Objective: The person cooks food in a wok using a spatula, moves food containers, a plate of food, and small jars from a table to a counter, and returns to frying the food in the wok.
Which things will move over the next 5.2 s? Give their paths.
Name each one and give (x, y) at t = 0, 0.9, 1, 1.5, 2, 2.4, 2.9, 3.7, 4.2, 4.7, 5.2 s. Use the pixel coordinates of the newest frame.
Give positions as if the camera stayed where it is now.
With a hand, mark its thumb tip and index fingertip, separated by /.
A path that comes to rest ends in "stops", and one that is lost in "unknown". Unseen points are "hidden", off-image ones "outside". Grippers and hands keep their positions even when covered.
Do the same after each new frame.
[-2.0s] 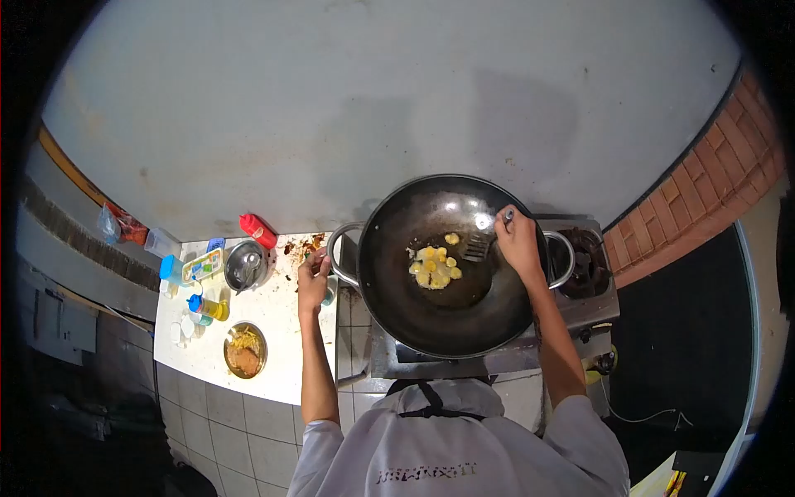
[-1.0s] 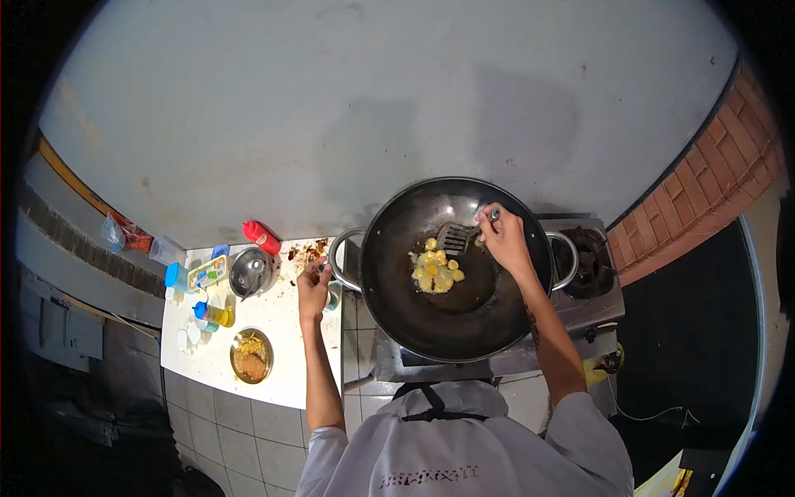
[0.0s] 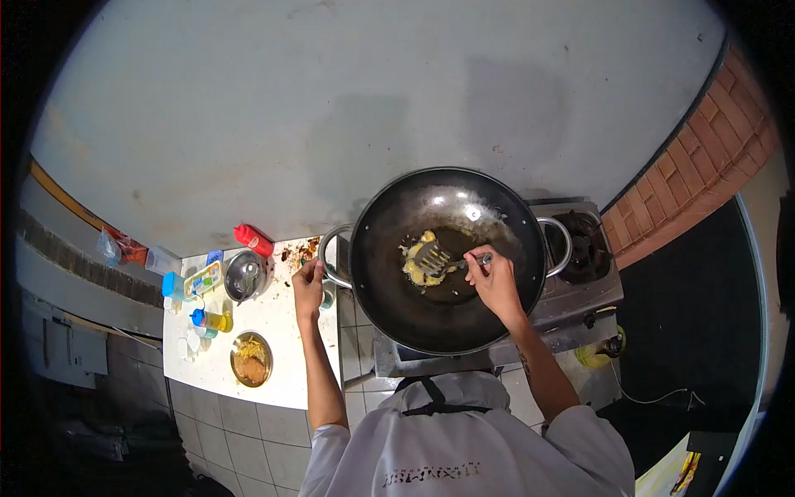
slotted metal spatula: (448, 263) (441, 261) (442, 260) (442, 260) (451, 266) (457, 268) (473, 259) (464, 274) (461, 278) (459, 275) (456, 272)
clump of yellow fried slices: (422, 263) (420, 259) (420, 260) (422, 257) (420, 260) (424, 259) (436, 251) (435, 258) (425, 260) stops
right hand: (467, 258)/(470, 260) (458, 261)/(460, 262) (458, 261)/(460, 262) (455, 269)/(455, 261) (475, 274)/(473, 264) (482, 272)/(480, 266) (495, 257)/(492, 253) (485, 283)/(486, 275) (484, 286)/(486, 281) (488, 282)/(488, 277) (479, 276)/(481, 275)

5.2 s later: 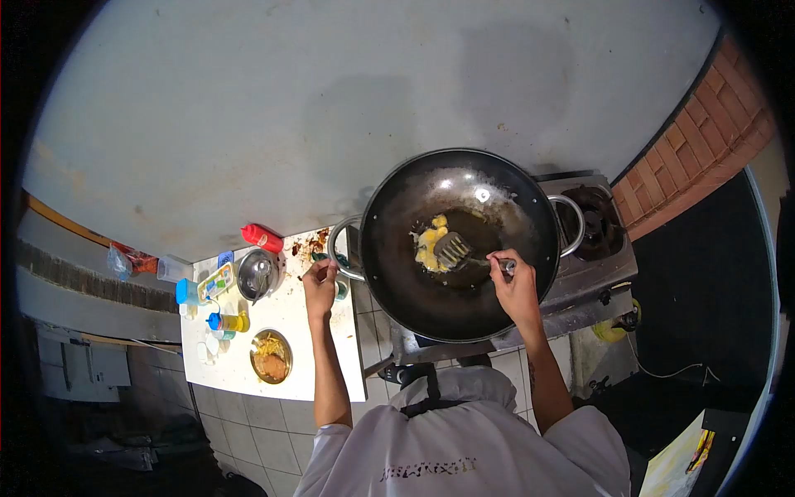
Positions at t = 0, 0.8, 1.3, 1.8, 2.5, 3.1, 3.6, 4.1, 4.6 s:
slotted metal spatula: (468, 258) (461, 257) (460, 256) (455, 256) (456, 258) (458, 257) (486, 264) (505, 282) (514, 258)
left hand: (333, 262)/(335, 263) (335, 263)/(334, 261) (335, 263)/(334, 261) (335, 261)/(331, 256) (337, 264)/(330, 253) (338, 264)/(331, 253) (322, 257)/(317, 250) (329, 257)/(325, 249) (329, 283)/(320, 276)
right hand: (492, 262)/(494, 260) (486, 253)/(488, 251) (480, 257)/(483, 256) (482, 254)/(482, 251) (479, 255)/(480, 254) (484, 255)/(486, 253) (515, 280)/(518, 270) (530, 300)/(533, 292) (534, 270)/(537, 261)

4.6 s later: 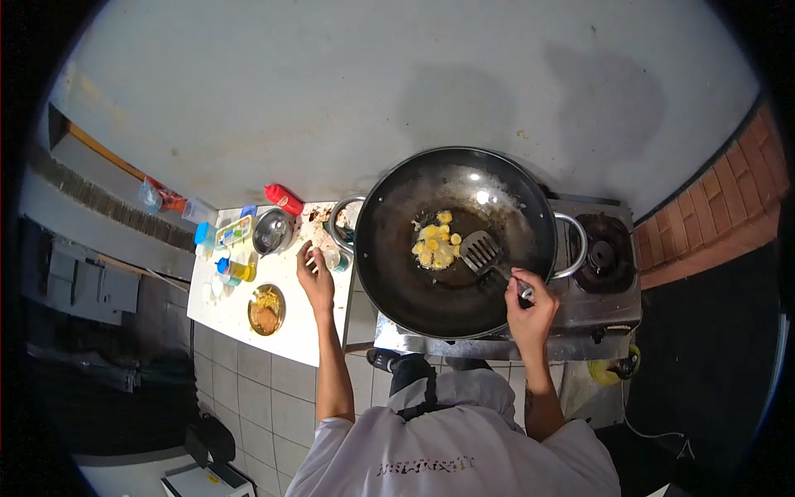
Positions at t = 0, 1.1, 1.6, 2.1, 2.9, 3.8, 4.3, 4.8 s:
slotted metal spatula: (494, 266) (479, 298) (486, 283) (477, 271) (481, 274) (490, 282) (461, 268) (447, 268)
left hand: (319, 250)/(315, 242) (309, 280)/(313, 277) (327, 233)/(333, 237) (330, 228)/(335, 234) (333, 228)/(336, 225) stops
right hand: (513, 283)/(518, 275) (506, 305)/(509, 300) (509, 270)/(513, 273) (497, 266)/(501, 267) (499, 265)/(504, 264) (505, 271)/(511, 273) (491, 272)/(494, 273) (469, 272)/(473, 272)

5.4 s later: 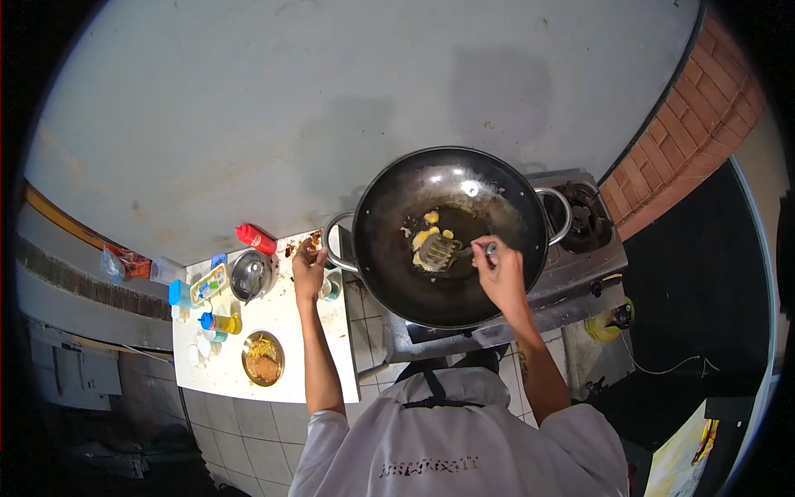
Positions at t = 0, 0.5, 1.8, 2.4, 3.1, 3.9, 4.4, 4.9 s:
slotted metal spatula: (455, 253) (498, 245) (450, 242) (462, 247) (458, 262) (436, 272) (444, 269) (445, 265)
clump of yellow fried slices: (427, 247) (433, 248) (414, 248) (430, 255) (422, 265) (398, 270) (407, 268) (416, 264)
right hand: (477, 249)/(479, 247) (524, 227)/(526, 227) (477, 225)/(474, 226) (489, 227)/(487, 229) (489, 246)/(485, 248) (472, 254)/(467, 257) (479, 254)/(474, 255) (472, 263)/(469, 258)

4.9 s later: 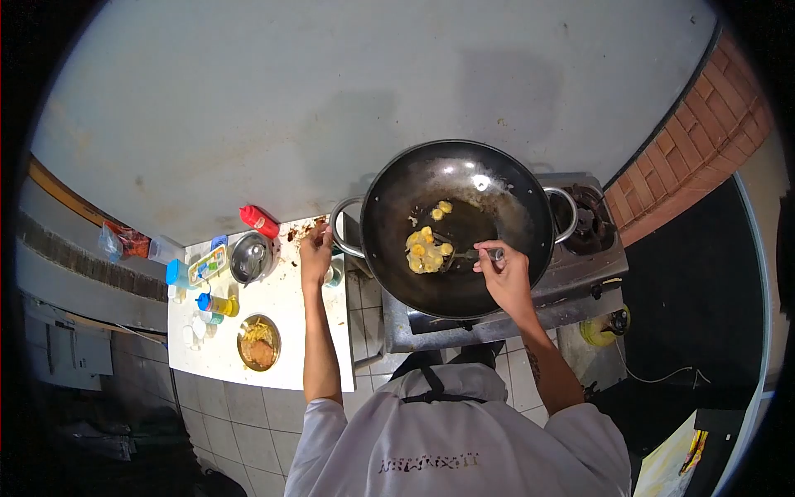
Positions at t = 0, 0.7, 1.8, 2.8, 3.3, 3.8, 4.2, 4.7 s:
slotted metal spatula: (455, 255) (430, 287) (441, 311) (477, 289) (459, 277) (464, 270) (488, 270) (465, 267)
clump of yellow fried slices: (426, 251) (412, 269) (419, 285) (439, 255) (437, 253) (452, 243) (450, 248) (434, 248)
left hand: (330, 228)/(328, 226) (330, 226)/(331, 226) (331, 226)/(331, 225) (311, 251)/(307, 240) (305, 234)/(304, 225) (315, 225)/(314, 217) stops
right hand: (481, 254)/(478, 249) (440, 338)/(433, 322) (448, 380)/(434, 364) (504, 291)/(505, 288) (486, 280)/(488, 277) (477, 286)/(483, 279) (520, 267)/(520, 272) (495, 266)/(496, 271)

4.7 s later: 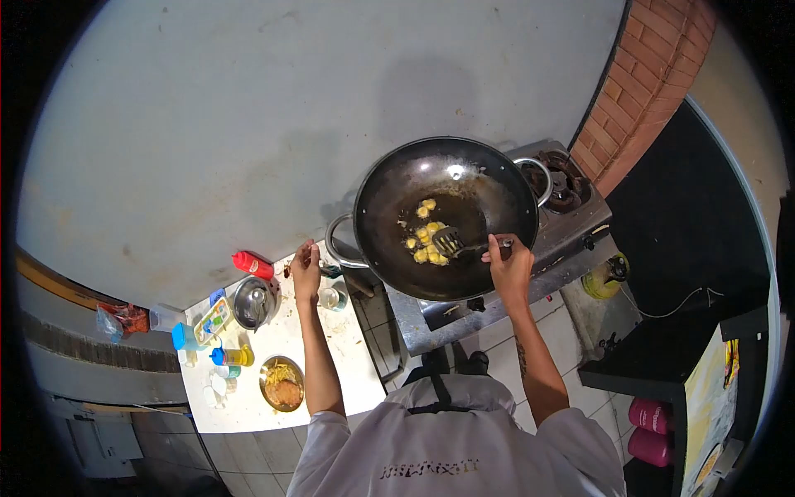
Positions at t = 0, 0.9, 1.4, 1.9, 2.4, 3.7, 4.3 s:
slotted metal spatula: (465, 247) (451, 256) (499, 229) (499, 204) (524, 218) (525, 231) (518, 234)
left hand: (315, 246)/(312, 241) (324, 245)/(327, 243) (326, 244)/(328, 242) (328, 250)/(326, 245) (332, 262)/(322, 254) (344, 274)/(335, 269) (400, 347)/(400, 346)
right hand: (492, 237)/(494, 242) (468, 261)/(473, 256) (518, 236)/(521, 230) (519, 201)/(521, 196) (564, 205)/(561, 203) (553, 229)/(555, 214) (511, 319)/(520, 324)

